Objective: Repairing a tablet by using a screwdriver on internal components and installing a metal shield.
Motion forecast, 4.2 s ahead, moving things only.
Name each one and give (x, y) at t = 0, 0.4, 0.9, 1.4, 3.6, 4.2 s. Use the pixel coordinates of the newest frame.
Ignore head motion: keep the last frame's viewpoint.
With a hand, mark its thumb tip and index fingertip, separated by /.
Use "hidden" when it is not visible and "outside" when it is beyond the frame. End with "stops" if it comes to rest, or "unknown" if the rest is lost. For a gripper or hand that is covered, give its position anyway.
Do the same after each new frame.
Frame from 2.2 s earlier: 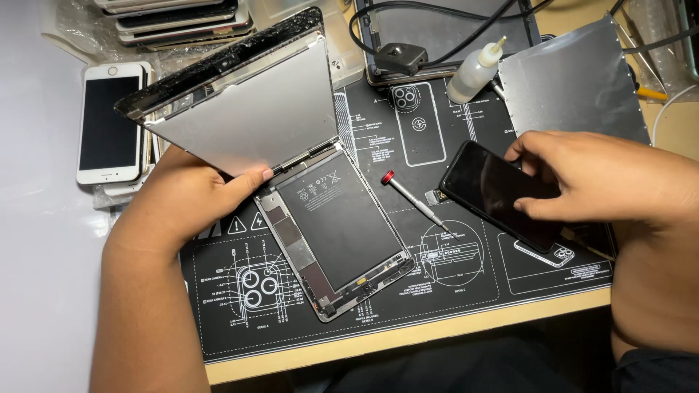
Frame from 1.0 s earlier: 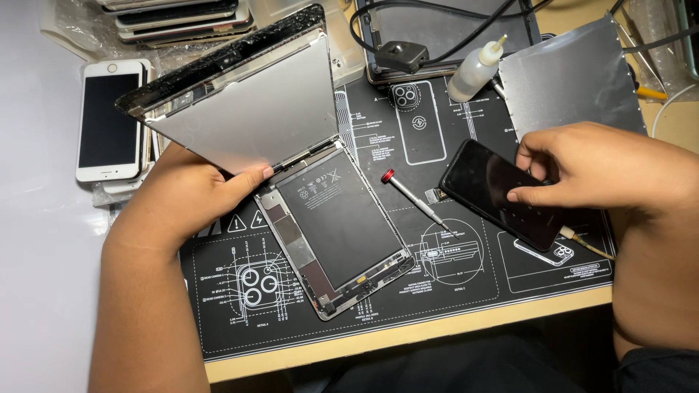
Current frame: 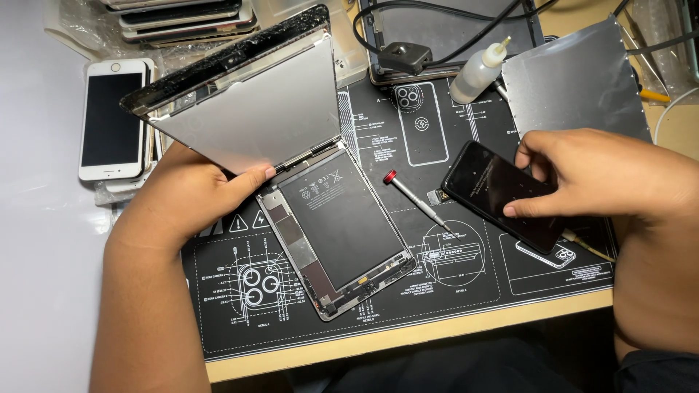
right hand: (510, 215)/(527, 177) (533, 202)/(527, 178) (526, 199)/(527, 174) (537, 191)/(526, 169) (509, 208)/(525, 177) (529, 203)/(524, 172)

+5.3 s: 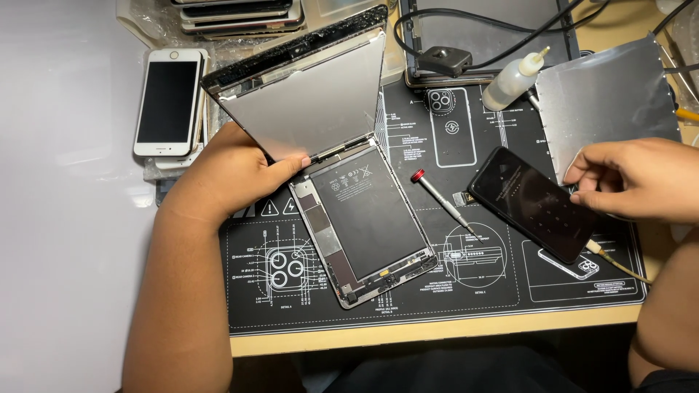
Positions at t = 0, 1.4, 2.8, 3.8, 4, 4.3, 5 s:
right hand: (577, 201)/(570, 187) (561, 196)/(563, 180) (570, 206)/(594, 182) (576, 201)/(598, 182) (575, 199)/(597, 183) (566, 195)/(598, 182) (571, 190)/(603, 182)

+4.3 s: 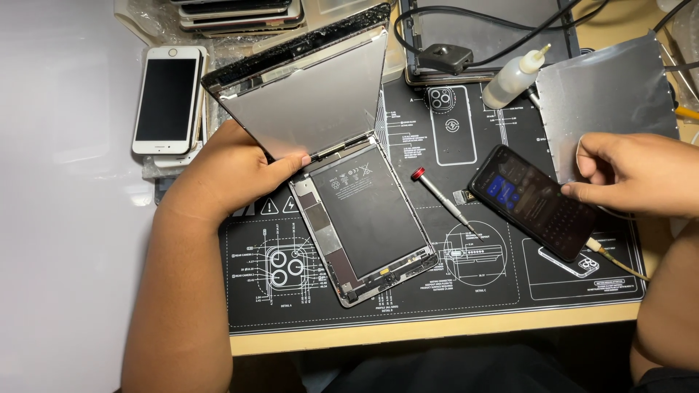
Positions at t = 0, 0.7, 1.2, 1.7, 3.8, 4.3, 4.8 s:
right hand: (566, 193)/(598, 180) (571, 188)/(603, 179) (524, 244)/(548, 172) (520, 237)/(555, 183) unknown

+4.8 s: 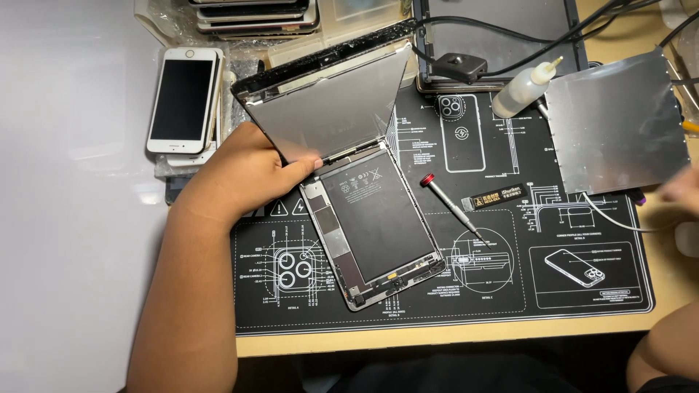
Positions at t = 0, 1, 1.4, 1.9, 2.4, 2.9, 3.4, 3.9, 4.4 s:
silver screwdriver with red cap: (453, 209) (448, 203) (475, 175) (533, 124) (530, 113) (526, 123) (507, 149) (513, 143) (477, 197)
left hand: (314, 161)/(316, 154) (313, 160)/(316, 142) (314, 160)/(316, 147) (314, 160)/(317, 149) (316, 158)/(317, 144) (316, 159)/(314, 142) stops
right hand: (634, 200)/(628, 210) (451, 217)/(455, 205) (462, 195)/(481, 164) (508, 140)/(587, 89) (509, 115)/(517, 112) (507, 127)/(512, 124) (489, 155)/(494, 150) (484, 159)/(491, 140) (458, 213)/(460, 201)

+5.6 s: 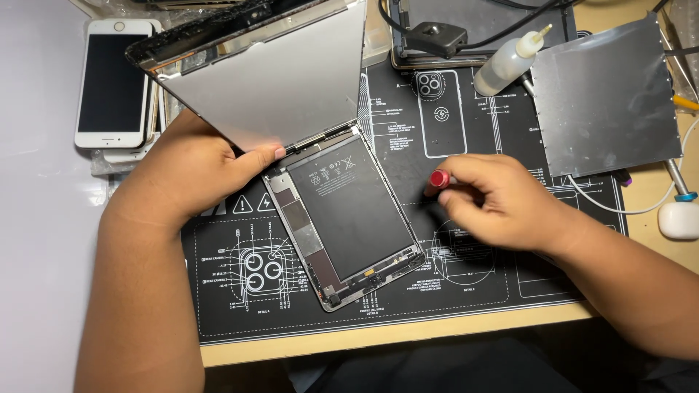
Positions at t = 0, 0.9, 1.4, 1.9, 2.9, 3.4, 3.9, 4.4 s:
silver screwdriver with red cap: (434, 189) (439, 212) (438, 212) (489, 134) (524, 119) (561, 120) (470, 186) (450, 199)
right hand: (446, 195)/(437, 200) (412, 225)/(419, 228) (426, 222)/(423, 217) (471, 137)/(480, 133) (490, 118)/(488, 125) (585, 102)/(539, 117) (474, 172)/(460, 188) (452, 192)/(435, 208)

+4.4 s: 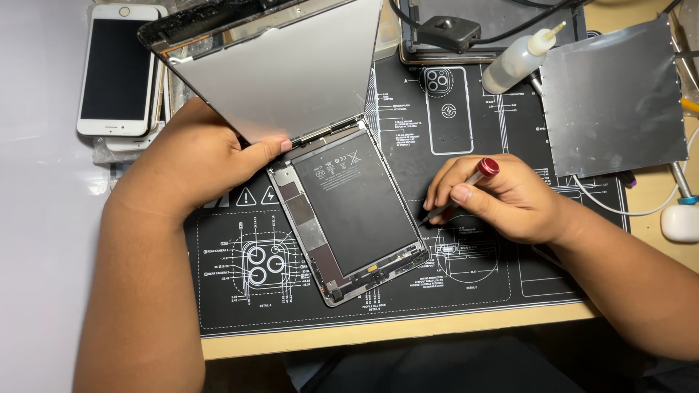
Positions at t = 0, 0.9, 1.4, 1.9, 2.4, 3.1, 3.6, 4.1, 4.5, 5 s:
silver screwdriver with red cap: (455, 196) (454, 210) (452, 180) (453, 168) (472, 168) (448, 171) (463, 169) (426, 179) (421, 187) (413, 197)
right hand: (457, 189)/(440, 205) (455, 205)/(440, 221) (457, 174)/(436, 186) (460, 163)/(438, 172) (471, 162)/(456, 176) (454, 169)/(437, 174) (460, 163)/(443, 171) (414, 191)/(404, 179) (410, 197)/(400, 181) (398, 199)/(406, 188)

